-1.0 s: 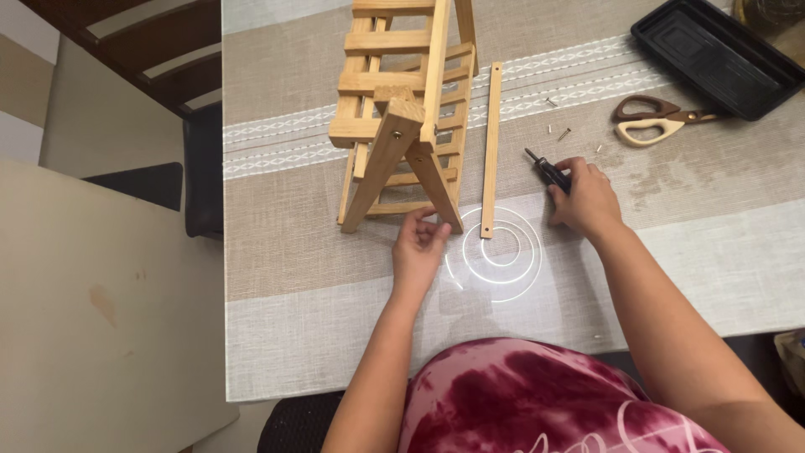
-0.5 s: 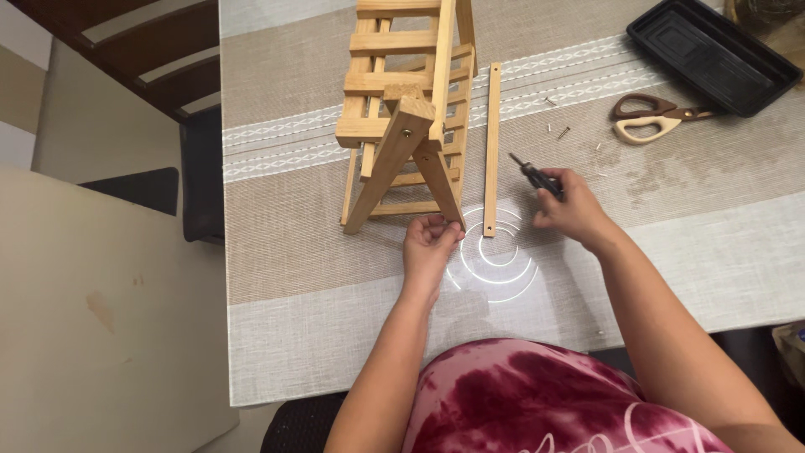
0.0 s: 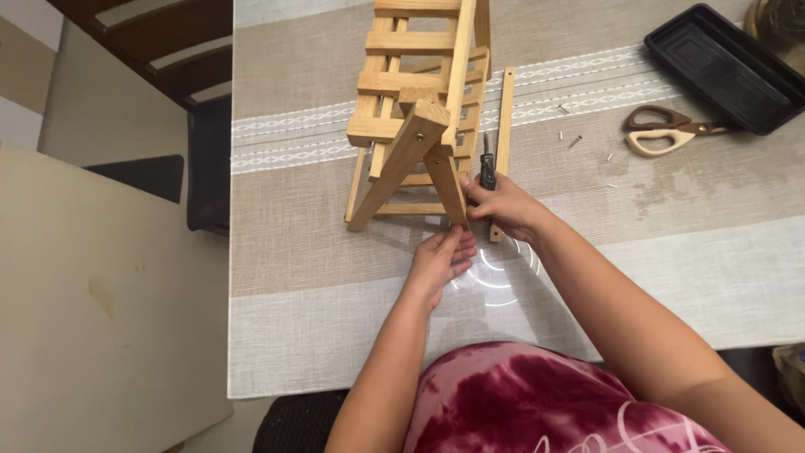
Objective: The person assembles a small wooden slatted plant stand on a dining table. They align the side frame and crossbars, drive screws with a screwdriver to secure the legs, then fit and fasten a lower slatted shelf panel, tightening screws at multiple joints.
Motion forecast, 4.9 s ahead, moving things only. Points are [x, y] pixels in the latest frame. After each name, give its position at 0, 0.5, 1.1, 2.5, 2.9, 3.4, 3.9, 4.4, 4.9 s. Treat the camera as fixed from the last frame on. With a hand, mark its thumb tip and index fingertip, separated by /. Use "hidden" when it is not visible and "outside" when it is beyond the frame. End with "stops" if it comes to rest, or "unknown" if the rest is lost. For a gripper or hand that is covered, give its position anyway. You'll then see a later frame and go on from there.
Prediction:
black-handled screwdriver: [487, 169] [480, 162] [479, 169] [467, 267] [466, 265] [464, 263] [462, 259] [458, 261] [459, 267]
left hand: [458, 227]/[470, 235] [461, 232]/[462, 235] [462, 234]/[459, 236] [455, 224]/[467, 225] [451, 225]/[460, 227] [453, 225]/[461, 229] [454, 226]/[464, 228] [453, 227]/[464, 230] [466, 247]/[478, 241]
right hand: [467, 187]/[464, 185] [461, 200]/[472, 181] [461, 205]/[471, 182] [464, 282]/[470, 277] [465, 280]/[471, 274] [464, 279]/[465, 273] [453, 287]/[459, 264] [456, 279]/[451, 270] [461, 280]/[463, 260]

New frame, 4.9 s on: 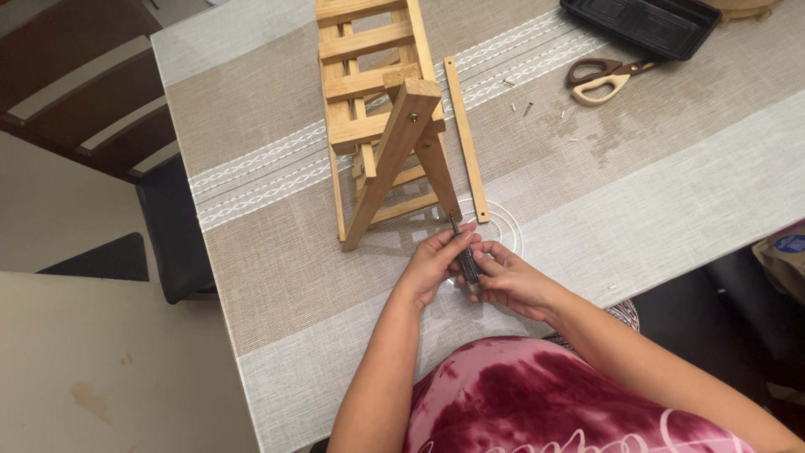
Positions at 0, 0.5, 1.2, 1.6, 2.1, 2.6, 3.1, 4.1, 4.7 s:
wooden slatted plant stand: [384, 116] [384, 116] [383, 113] [383, 115] [384, 114] [386, 115] [386, 114] [388, 123] [348, 146]
black-handled screwdriver: [465, 257] [468, 256] [474, 245] [468, 247] [465, 247] [462, 249] [467, 247] [479, 248] [498, 236]
left hand: [466, 235]/[474, 228] [473, 234]/[460, 229] [448, 214]/[438, 191] [448, 214]/[437, 192] [451, 215]/[438, 195] [445, 215]/[437, 195] [449, 215]/[438, 197] [449, 217]/[442, 198] [469, 273]/[435, 227]
right hand: [472, 268]/[466, 249] [467, 280]/[476, 254] [473, 274]/[477, 247] [474, 258]/[471, 253] [463, 261]/[460, 262] [469, 258]/[459, 260] [465, 260]/[464, 253] [487, 253]/[476, 243] [507, 238]/[495, 235]

